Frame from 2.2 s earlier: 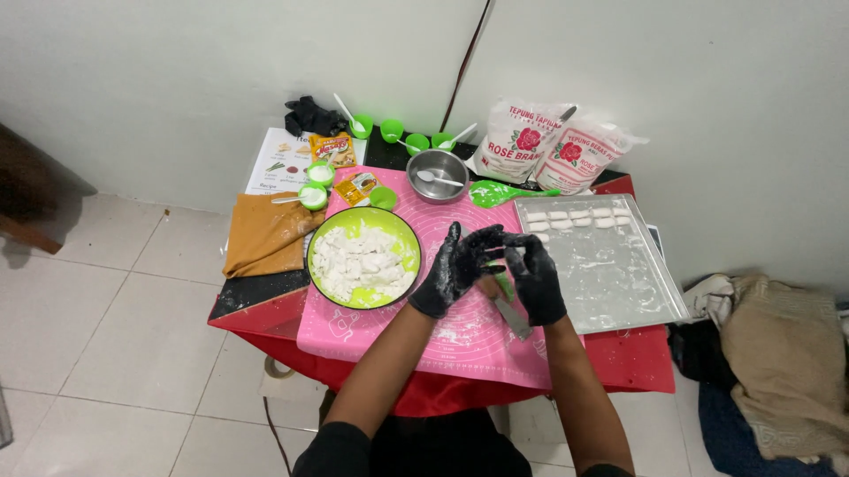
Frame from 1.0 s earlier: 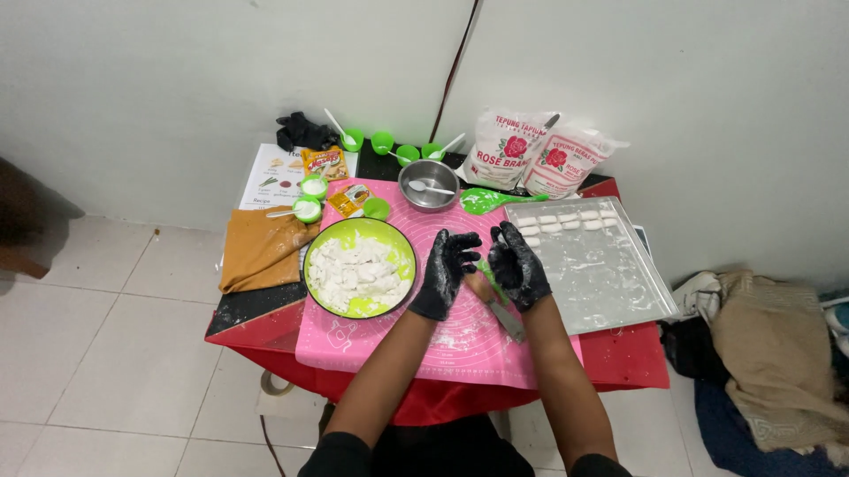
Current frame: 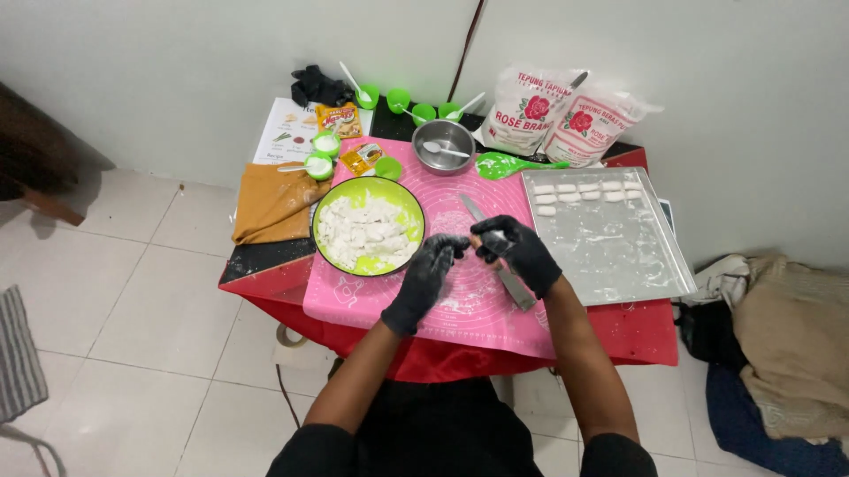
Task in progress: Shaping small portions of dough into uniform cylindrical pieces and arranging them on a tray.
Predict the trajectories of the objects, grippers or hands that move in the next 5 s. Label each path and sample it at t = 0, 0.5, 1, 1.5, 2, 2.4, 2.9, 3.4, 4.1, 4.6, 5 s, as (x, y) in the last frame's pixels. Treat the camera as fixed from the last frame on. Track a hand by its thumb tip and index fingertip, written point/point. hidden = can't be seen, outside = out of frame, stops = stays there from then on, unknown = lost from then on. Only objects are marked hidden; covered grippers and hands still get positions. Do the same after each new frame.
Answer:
small white dough cylinder: (495, 238) (479, 249) (464, 259) (466, 262) (462, 245) (472, 232) (483, 215) hidden hidden hidden hidden
left hand: (453, 243)/(468, 238) (450, 282)/(452, 261) (458, 281)/(460, 254) (455, 285)/(456, 261) (446, 231)/(465, 223) (454, 204)/(457, 227) (476, 172)/(491, 180) (429, 217)/(441, 176) (433, 229)/(421, 183) (428, 226)/(430, 164) (446, 217)/(450, 166)
right hand: (484, 237)/(479, 222) (456, 270)/(452, 257) (471, 272)/(472, 253) (463, 265)/(465, 256) (460, 255)/(463, 236) (493, 242)/(487, 223) (469, 213)/(469, 169) (446, 204)/(440, 148) (441, 212)/(443, 149) (437, 204)/(443, 164) (453, 188)/(445, 151)

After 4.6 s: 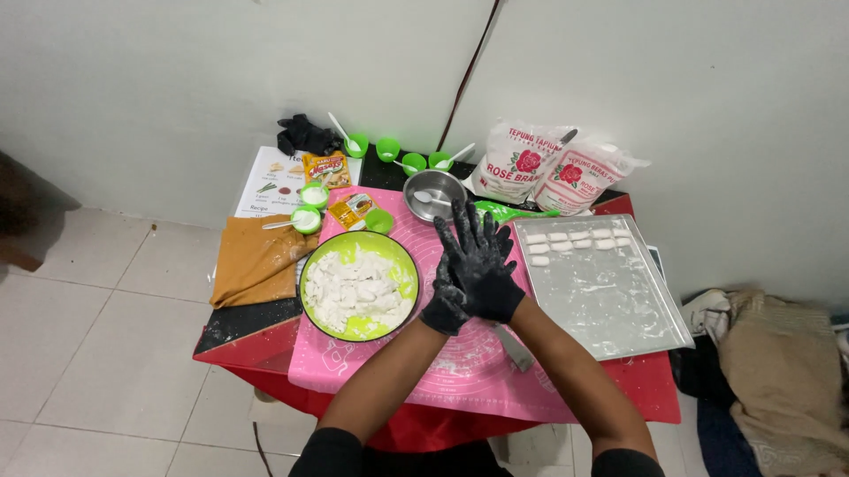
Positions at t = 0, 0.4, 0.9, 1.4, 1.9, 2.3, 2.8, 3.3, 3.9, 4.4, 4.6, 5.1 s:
small white dough cylinder: hidden hidden (472, 280) (471, 276) (492, 279) (479, 297) (461, 321) stops
metal scraper with wooden handle: (509, 343) (509, 343) (509, 343) (509, 343) (509, 343) (509, 343) (506, 379) (498, 335) (527, 375) (509, 368) stops
left hand: (427, 294)/(427, 226) (443, 278)/(446, 224) (428, 233)/(454, 204) (446, 229)/(479, 223) (457, 245)/(465, 234) (450, 351)/(457, 331) (453, 348)/(453, 317) (457, 319)/(461, 318) (455, 348)/(458, 314) stops
right hand: (431, 259)/(438, 220) (451, 250)/(443, 213) (458, 232)/(486, 186) (461, 294)/(465, 261) (490, 284)/(492, 266) (452, 327)/(452, 312) (477, 308)/(477, 292) (475, 313)/(478, 285) (506, 310)/(523, 272) (496, 316)/(515, 278) (492, 315)/(512, 278) (486, 318)/(503, 280)

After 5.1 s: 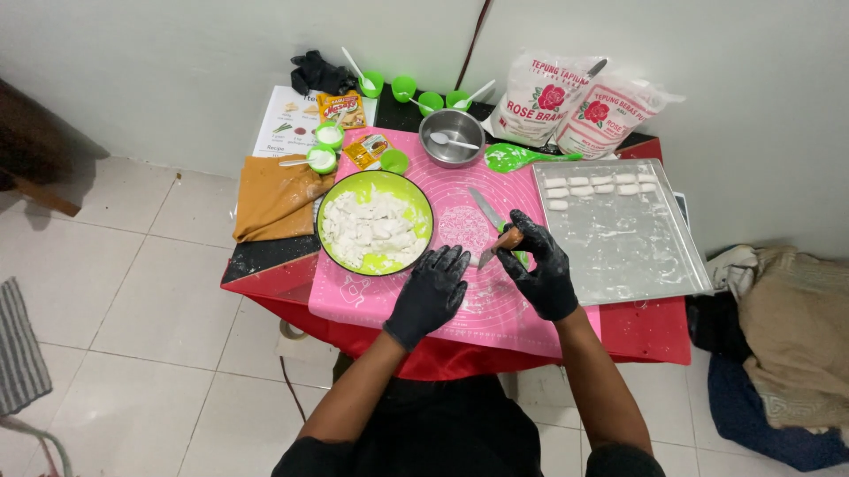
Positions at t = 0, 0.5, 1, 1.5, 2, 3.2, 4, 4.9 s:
metal scraper with wooden handle: (500, 246) (501, 241) (519, 232) (479, 232) (461, 234) (497, 244) (507, 244) (507, 244)
left hand: (465, 286)/(472, 255) (466, 285)/(472, 255) (464, 282)/(467, 248) (457, 274)/(456, 239) (459, 275)/(456, 240) (461, 265)/(468, 238) (456, 264)/(465, 240) (473, 250)/(470, 238)
right hand: (496, 251)/(514, 212) (495, 248)/(510, 211) (526, 227)/(551, 193) (477, 233)/(492, 202) (473, 235)/(488, 201) (490, 250)/(489, 219) (480, 269)/(482, 259) (482, 260)/(470, 244)

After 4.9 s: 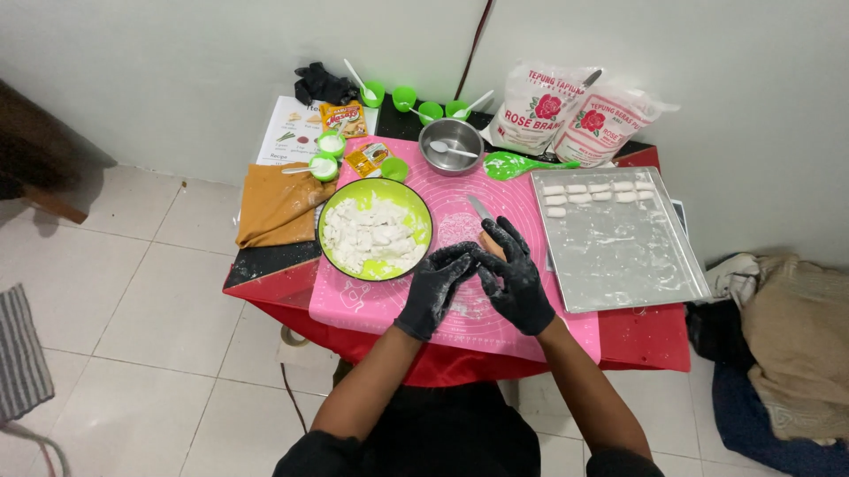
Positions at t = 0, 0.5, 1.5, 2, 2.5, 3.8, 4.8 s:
small white dough cylinder: (468, 265) (468, 265) hidden hidden hidden (577, 208) (575, 208)
left hand: (472, 256)/(469, 244) (387, 230)/(388, 214) (399, 224)/(393, 214) (453, 286)/(454, 274) (445, 282)/(450, 266) stops
right hand: (480, 266)/(468, 250) (477, 268)/(468, 253) (462, 274)/(454, 256) (460, 273)/(453, 252) (461, 272)/(458, 256) (578, 220)/(571, 210) (593, 216)/(589, 193)

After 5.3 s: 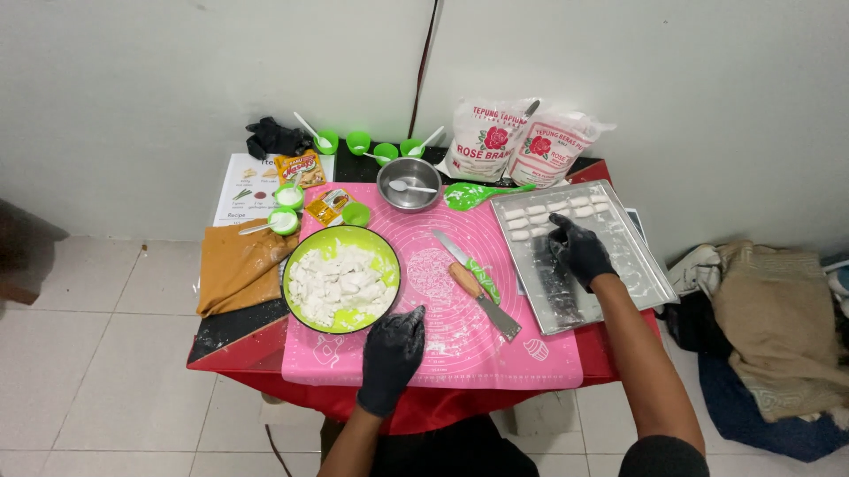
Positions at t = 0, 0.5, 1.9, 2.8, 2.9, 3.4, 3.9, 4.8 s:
left hand: (418, 324)/(422, 307) (422, 323)/(425, 308) (336, 276)/(326, 249) (339, 282)/(321, 255) (338, 281)/(321, 255) (336, 280)/(328, 260) stops
right hand: (558, 246)/(552, 218) (552, 245)/(552, 225) (369, 261)/(348, 253) (374, 266)/(345, 252) (374, 266)/(345, 252) (372, 264)/(350, 253) (368, 266)/(346, 256) (359, 256)/(349, 247)

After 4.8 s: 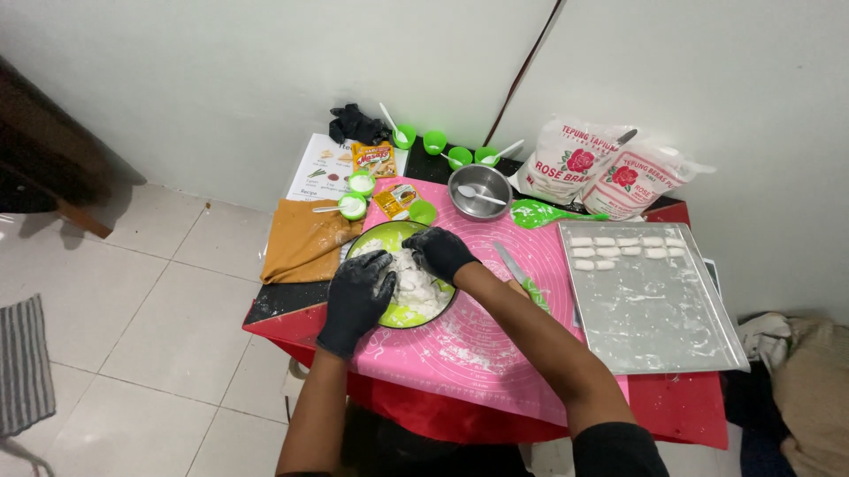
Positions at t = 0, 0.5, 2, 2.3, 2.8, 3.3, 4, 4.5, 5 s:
small white dough lump: hidden hidden (429, 253) (464, 252) hidden hidden (517, 283) (519, 279) hidden
left hand: (393, 278)/(391, 260) (393, 277)/(392, 257) (394, 276)/(392, 254) (419, 270)/(417, 241) (512, 238)/(527, 240) (536, 225)/(552, 244) (529, 246)/(543, 245) (524, 251)/(531, 237) (496, 250)/(504, 219)
right hand: (414, 255)/(406, 245) (414, 252)/(404, 241) (426, 267)/(418, 255) (450, 266)/(446, 249) (516, 301)/(511, 286) (498, 261)/(504, 215) (567, 243)/(536, 197) (549, 255)/(528, 214) (504, 246)/(544, 232)

